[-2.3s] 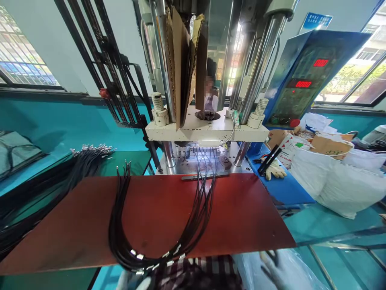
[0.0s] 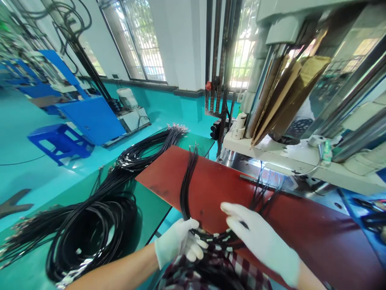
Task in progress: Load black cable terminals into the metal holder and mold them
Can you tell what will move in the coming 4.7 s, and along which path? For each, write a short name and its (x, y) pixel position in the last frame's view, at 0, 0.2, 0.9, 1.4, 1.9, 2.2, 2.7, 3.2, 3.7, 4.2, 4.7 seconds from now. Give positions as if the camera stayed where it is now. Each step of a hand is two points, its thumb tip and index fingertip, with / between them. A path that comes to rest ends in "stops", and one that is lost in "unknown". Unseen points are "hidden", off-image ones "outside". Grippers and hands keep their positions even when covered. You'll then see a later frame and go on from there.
bundle of black cables with metal terminals: (208, 239) (210, 237) outside (253, 286) (248, 270) (243, 273) (254, 256) (247, 268) (244, 271) (246, 262) (244, 265)
long metal holder bar: (259, 182) (259, 182) (259, 182) (259, 184) (259, 187) (250, 187) (230, 188) (253, 198) (251, 198) stops
left hand: (202, 220)/(207, 235) (204, 220)/(207, 223) outside (285, 187)/(295, 186) (254, 184)/(255, 179) (246, 187)/(243, 186) (231, 183)/(228, 195) (267, 189)/(263, 202) (262, 191)/(254, 200) (260, 190)/(255, 201) (259, 193)/(255, 204)
right hand: (229, 220)/(224, 209) (202, 172)/(197, 183) unknown

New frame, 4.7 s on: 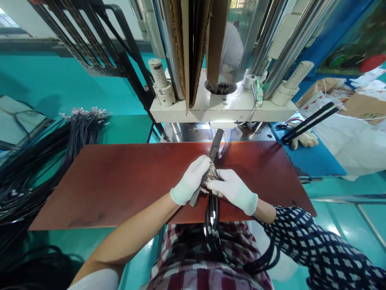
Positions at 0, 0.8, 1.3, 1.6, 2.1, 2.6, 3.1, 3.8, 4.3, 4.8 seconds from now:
long metal holder bar: (207, 168) (209, 167) (212, 167) (212, 163) (215, 168) (217, 171) (216, 169) (222, 172) (224, 174) (221, 171)
left hand: (210, 160)/(210, 171) (212, 158)/(211, 172) (211, 159)/(212, 172) (212, 161)/(207, 172) (212, 160)/(213, 172) (216, 166)/(211, 175) (214, 163)/(214, 173) (217, 167)/(219, 177) (219, 169)/(219, 179) (218, 166)/(213, 178)
right hand: (208, 185)/(214, 189) (213, 182)/(216, 185) (212, 180)/(214, 181) (210, 179)/(215, 182) (216, 177)/(219, 182) (215, 177)/(218, 182) (220, 174)/(218, 171) (223, 173)/(225, 178) (224, 175)/(229, 179) (230, 169)/(224, 167)

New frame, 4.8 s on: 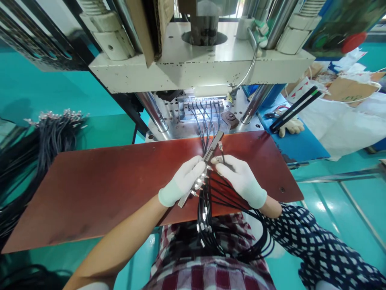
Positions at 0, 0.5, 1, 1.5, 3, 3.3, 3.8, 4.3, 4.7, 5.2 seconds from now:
right hand: (217, 164)/(212, 162) (214, 162)/(220, 169) (214, 164)/(215, 169) (221, 161)/(222, 167) (226, 154)/(224, 162) (224, 156)/(224, 164) (226, 156)/(225, 165) (223, 157)/(222, 165) (227, 159)/(225, 160) (227, 158)/(227, 159)

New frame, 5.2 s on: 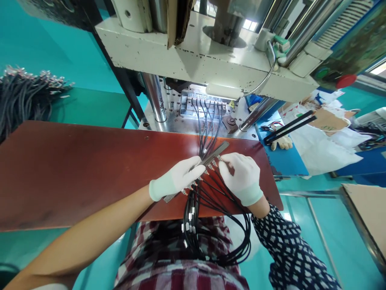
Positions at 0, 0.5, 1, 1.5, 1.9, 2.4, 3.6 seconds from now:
bundle of black cables with metal terminals: (191, 229) (192, 230) (193, 230) (194, 228) (194, 228) (195, 228) (199, 235)
right hand: (224, 161)/(223, 162) (220, 163)/(220, 168) (216, 166)/(217, 174) (211, 170)/(213, 175) (204, 177)/(206, 181) (199, 183)/(203, 186) (189, 191)/(192, 195)

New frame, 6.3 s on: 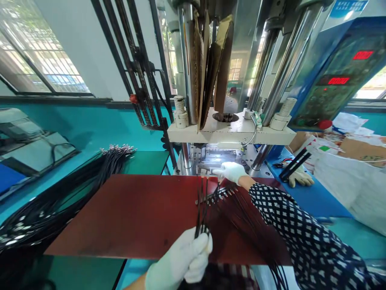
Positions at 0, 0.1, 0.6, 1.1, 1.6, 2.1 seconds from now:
bundle of black cables with metal terminals: (199, 258) (182, 266) (155, 266) outside outside outside
translucent plastic molding scrap: hidden hidden (210, 177) (212, 174) (356, 238) hidden
left hand: (207, 240)/(210, 254) (190, 237)/(194, 252) (157, 216)/(163, 228) (197, 178)/(199, 171) (200, 176)/(198, 171) (223, 195)/(219, 191)
right hand: (217, 171)/(223, 170) (214, 179)/(220, 174) (214, 177)/(215, 174) (215, 172)/(215, 175) (353, 241)/(336, 228) (375, 275)/(373, 267)

